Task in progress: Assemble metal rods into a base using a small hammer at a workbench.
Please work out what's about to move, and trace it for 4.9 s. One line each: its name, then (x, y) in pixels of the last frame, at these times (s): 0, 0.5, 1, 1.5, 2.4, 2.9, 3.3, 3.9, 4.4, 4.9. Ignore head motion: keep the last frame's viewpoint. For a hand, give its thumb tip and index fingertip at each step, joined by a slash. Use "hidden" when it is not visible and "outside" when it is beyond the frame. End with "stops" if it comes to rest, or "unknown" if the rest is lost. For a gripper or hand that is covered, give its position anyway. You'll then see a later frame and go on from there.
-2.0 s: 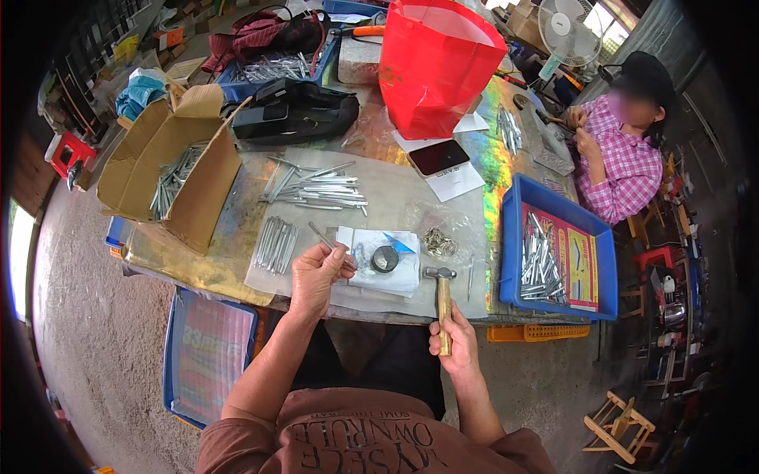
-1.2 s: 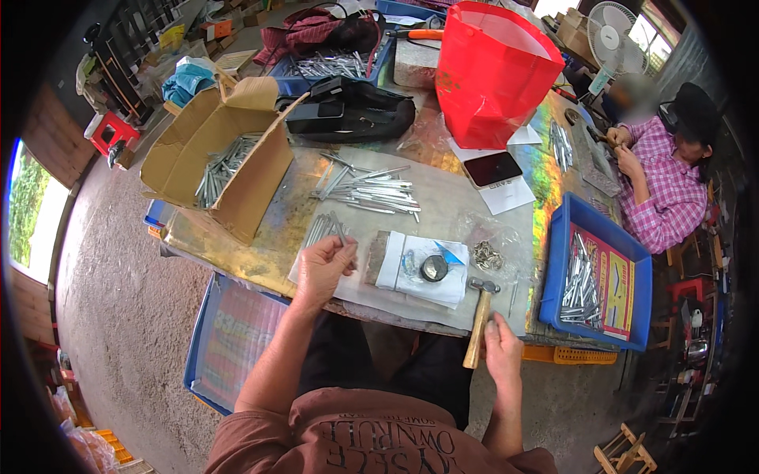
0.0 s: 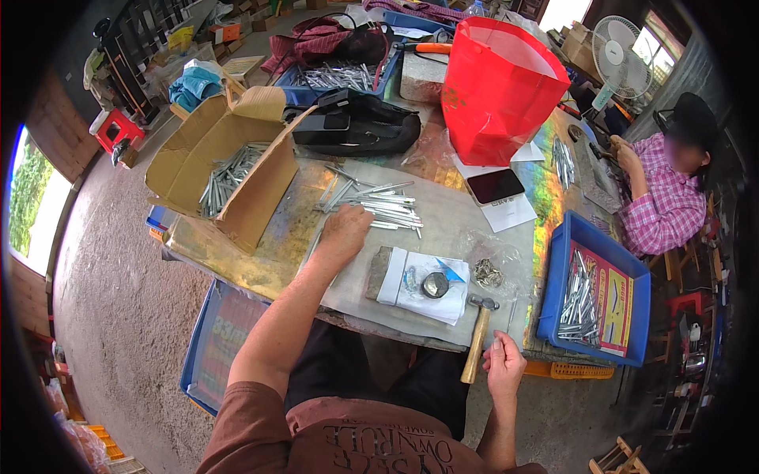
silver metal rod: hidden hidden (397, 259) (433, 340) (432, 347) (424, 343) (424, 344) (426, 345) (422, 343) (428, 335)
small metal clip: hidden hidden hidden hidden hidden hidden hidden (496, 279) (485, 303) (443, 338)
left hand: (365, 226)/(367, 223) (360, 225)/(365, 224) (371, 270)/(366, 268) (408, 347)/(408, 339) (424, 358)/(424, 352) (420, 358)/(421, 353) (421, 358)/(422, 354) (425, 360)/(427, 357) (425, 354)/(424, 357) (434, 341)/(434, 346)
right hand: (498, 341)/(495, 333) (492, 344)/(490, 336) (480, 346)/(478, 339) (468, 330)/(457, 328) (443, 341)/(441, 339) (490, 280)/(491, 278) (495, 281)/(497, 279) (496, 281)/(495, 271) (490, 304)/(485, 300) (452, 335)/(447, 334)

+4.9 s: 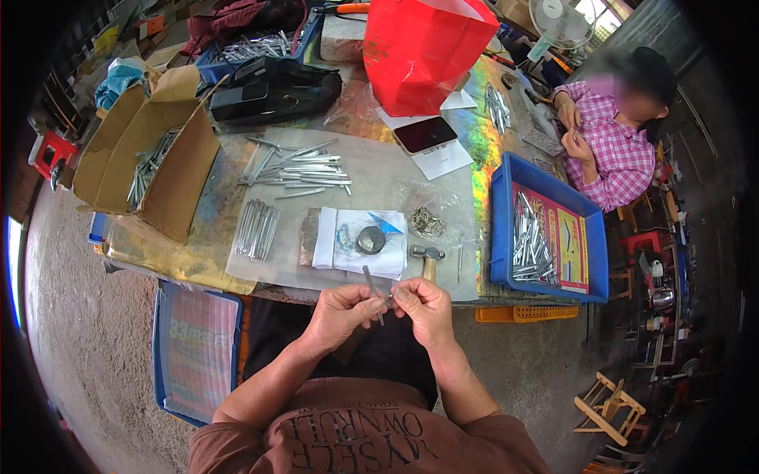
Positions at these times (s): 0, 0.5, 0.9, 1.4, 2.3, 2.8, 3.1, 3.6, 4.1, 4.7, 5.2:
small wooden-handled hammer: (429, 271) (429, 271) (429, 271) (429, 271) (429, 271) (429, 271) (429, 271) (429, 271) (429, 271) (429, 288) (452, 270)
silver metal rod: (374, 295) (369, 299) (367, 299) (346, 283) (348, 286) (351, 288) (353, 289) (346, 283) (345, 234) (355, 230) (370, 234)
small metal clip: (390, 296) (380, 301) (379, 303) (375, 311) (374, 310) (375, 310) (375, 308) (375, 305) (367, 245) (367, 245) hidden
left hand: (380, 300)/(382, 306) (377, 305)/(378, 312) (374, 305)/(374, 310) (357, 291)/(359, 284) (355, 290)/(361, 288) (360, 294)/(364, 294) (362, 294)/(364, 295) (355, 286)/(359, 289) (357, 238)/(359, 242) (362, 233)/(362, 234) (372, 241)/(372, 237)
right hand: (398, 291)/(394, 291) (385, 306)/(383, 301) (386, 309)/(392, 307) (379, 316)/(378, 323) (378, 315)/(377, 322) (380, 313)/(379, 321) (380, 312)/(380, 321) (385, 303)/(378, 313) (430, 295)/(430, 296) (419, 306)/(442, 281) (451, 298)/(454, 263)

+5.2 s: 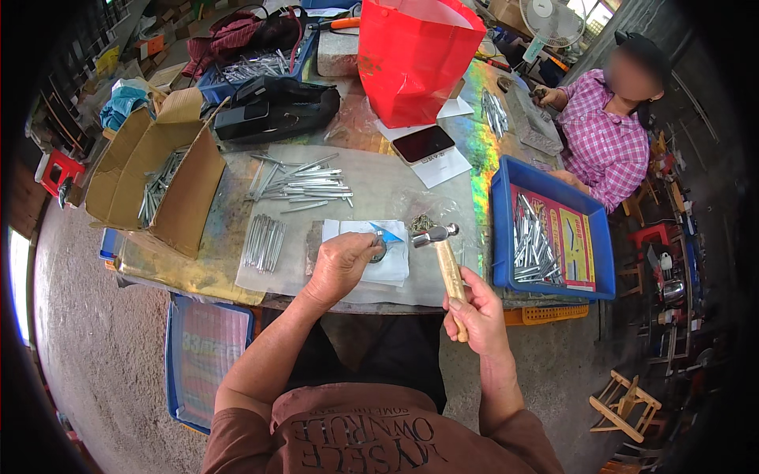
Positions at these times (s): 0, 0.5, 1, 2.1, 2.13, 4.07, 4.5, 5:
small wooden-handled hammer: (449, 273) (451, 236) (483, 207) (434, 297) (434, 297) (431, 292) stops
silver metal rod: (372, 243) (373, 242) (373, 242) (344, 235) (344, 235) (310, 277) (361, 301) (377, 307)
silver metal rod: (463, 256) (463, 256) (463, 256) (463, 256) (463, 256) (465, 265) (456, 298) (390, 330)
right hand: (453, 301)/(455, 267) (475, 278)/(479, 226) (501, 259)/(507, 202) (440, 311)/(440, 289) (440, 310)/(441, 288) (462, 268)/(468, 271) (453, 301)/(453, 309) (402, 335)/(398, 343)

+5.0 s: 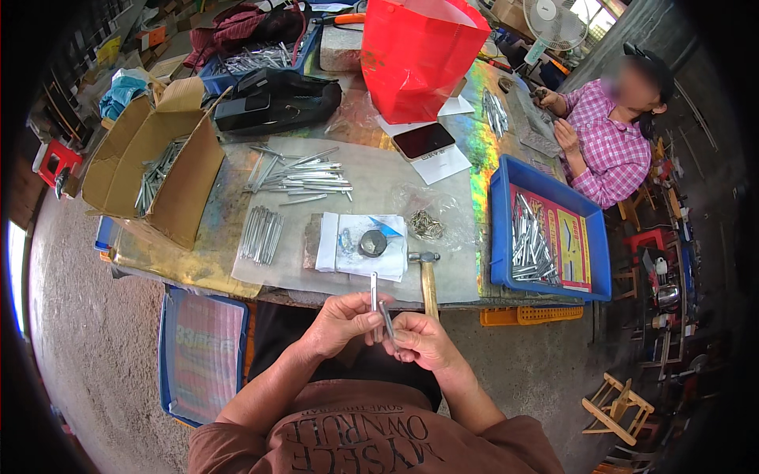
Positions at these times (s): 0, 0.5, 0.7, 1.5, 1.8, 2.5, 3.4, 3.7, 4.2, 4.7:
silver metal rod: (375, 302) (376, 305) (381, 312) (388, 313) (384, 294) (385, 264) (387, 265) (387, 266) (359, 270) (259, 240)
silver metal rod: (389, 325) (391, 319) (399, 313) (394, 312) (391, 291) (393, 262) (394, 262) (393, 264) (439, 266) (460, 267)
left hand: (379, 317)/(390, 303) (380, 321)/(388, 312) (385, 327)/(391, 301) (392, 331)/(398, 304) (391, 309)/(397, 285) (393, 279)/(398, 255) (397, 280)/(398, 255) (396, 283)/(399, 254) (366, 286)/(368, 256) (265, 263)/(258, 246)
right hand: (400, 331)/(395, 340) (392, 324)/(393, 328) (398, 317)/(397, 320) (393, 314)/(392, 322) (392, 293)/(387, 300) (394, 259)/(388, 271) (393, 262)/(389, 270) (392, 265)/(389, 272) (439, 263)/(439, 271) (464, 271)/(467, 275)

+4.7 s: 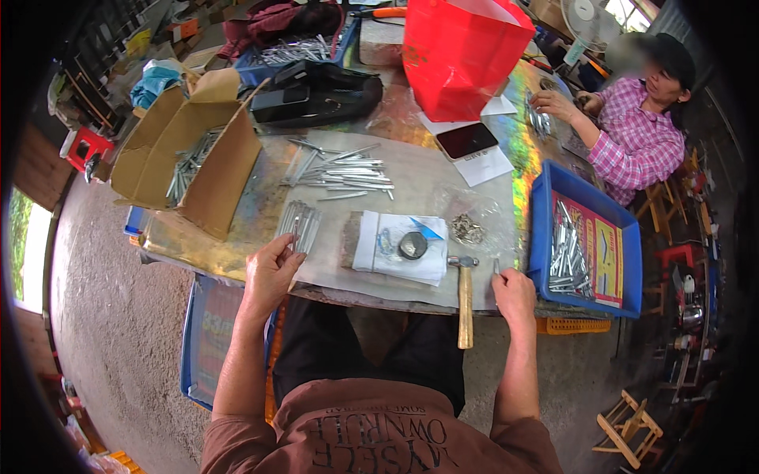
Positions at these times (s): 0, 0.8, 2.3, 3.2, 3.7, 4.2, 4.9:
silver metal rod: hidden hidden (411, 304) (400, 304) (401, 305) (401, 305) (406, 289)
small metal clip: hidden hidden hidden (482, 233) (483, 237) (476, 241) (421, 295)
left hand: (300, 259)/(293, 241) (302, 223)/(294, 220) (412, 319)/(408, 318) (405, 319)/(406, 321) unknown
right hand: (501, 277)/(503, 281) (508, 278)/(512, 278) (489, 236)/(490, 234) (482, 233)/(483, 238) (489, 231)/(488, 231) (483, 239)/(476, 236) (425, 298)/(423, 295)

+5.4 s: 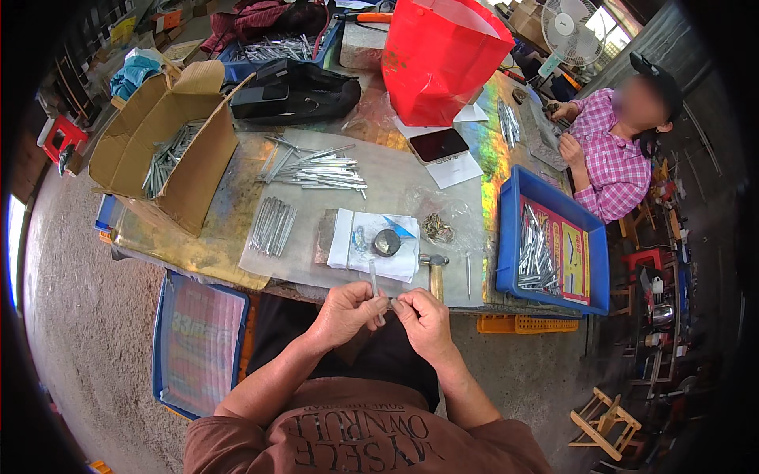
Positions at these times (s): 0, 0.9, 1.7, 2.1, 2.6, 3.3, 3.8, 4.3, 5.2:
small wooden-handled hammer: (436, 284) (436, 284) (436, 284) (438, 293) (460, 282) (486, 226) (474, 268) (442, 296) (436, 294)
silver metal rod: (375, 288) (363, 282) (356, 238) (369, 229) (385, 233) (392, 234) (392, 235) (380, 229) (358, 239)
small metal clip: (391, 301) (384, 306) (382, 247) (382, 248) hidden hidden hidden (385, 249) (376, 260)
left hand: (382, 298)/(384, 303) (372, 290)/(376, 289) (367, 244)/(369, 246) (377, 234)/(379, 237) (386, 240)/(386, 236) (391, 245)/(391, 239) (393, 244)/(392, 238) (384, 237)/(382, 237) (364, 239)/(369, 244)
right hand: (397, 302)/(400, 301) (392, 305)/(385, 313) (440, 293)/(451, 282) (427, 312)/(450, 284) (450, 298)/(454, 283) (486, 275)/(500, 219) (471, 296)/(476, 260) (444, 307)/(441, 287) (451, 295)/(454, 286)

